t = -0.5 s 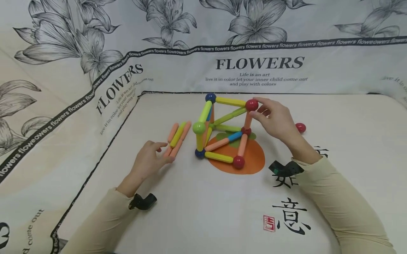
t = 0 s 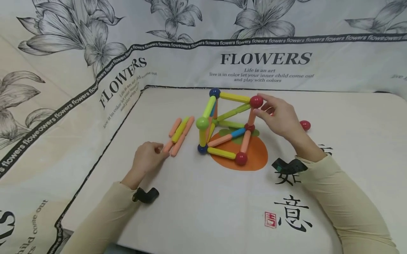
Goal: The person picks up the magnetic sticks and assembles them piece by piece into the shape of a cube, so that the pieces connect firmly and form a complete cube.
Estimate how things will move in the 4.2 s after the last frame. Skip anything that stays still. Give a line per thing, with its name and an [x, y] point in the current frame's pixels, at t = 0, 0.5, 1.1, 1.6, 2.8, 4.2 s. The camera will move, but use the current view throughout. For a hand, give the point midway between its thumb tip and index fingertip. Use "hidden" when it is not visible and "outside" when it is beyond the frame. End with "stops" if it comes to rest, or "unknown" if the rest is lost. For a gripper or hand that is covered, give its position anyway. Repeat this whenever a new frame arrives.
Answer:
long peach magnetic stick: [168, 146] [162, 146] [150, 135] [225, 128] stops
red magnetic ball: [305, 126] [305, 126] [305, 126] [305, 126] [305, 126] [251, 132]
left hand: [173, 150] [164, 153] [151, 138] [215, 129] [226, 131] [222, 130]
right hand: [261, 103] [261, 104] [262, 105] [262, 106] [319, 121] [256, 135]

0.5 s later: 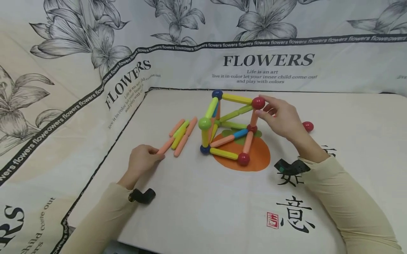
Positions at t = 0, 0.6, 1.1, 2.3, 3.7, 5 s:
long peach magnetic stick: [165, 147] [153, 135] [225, 128] [229, 129] [228, 129] [226, 127]
red magnetic ball: [308, 127] [308, 127] [308, 127] [308, 127] [253, 133] [251, 131]
long lime-green magnetic stick: [182, 128] [182, 128] [182, 128] [182, 128] [182, 128] [194, 171]
left hand: [168, 153] [155, 138] [217, 129] [228, 131] [224, 131] [201, 175]
right hand: [263, 104] [264, 105] [264, 107] [322, 122] [258, 135] [255, 134]

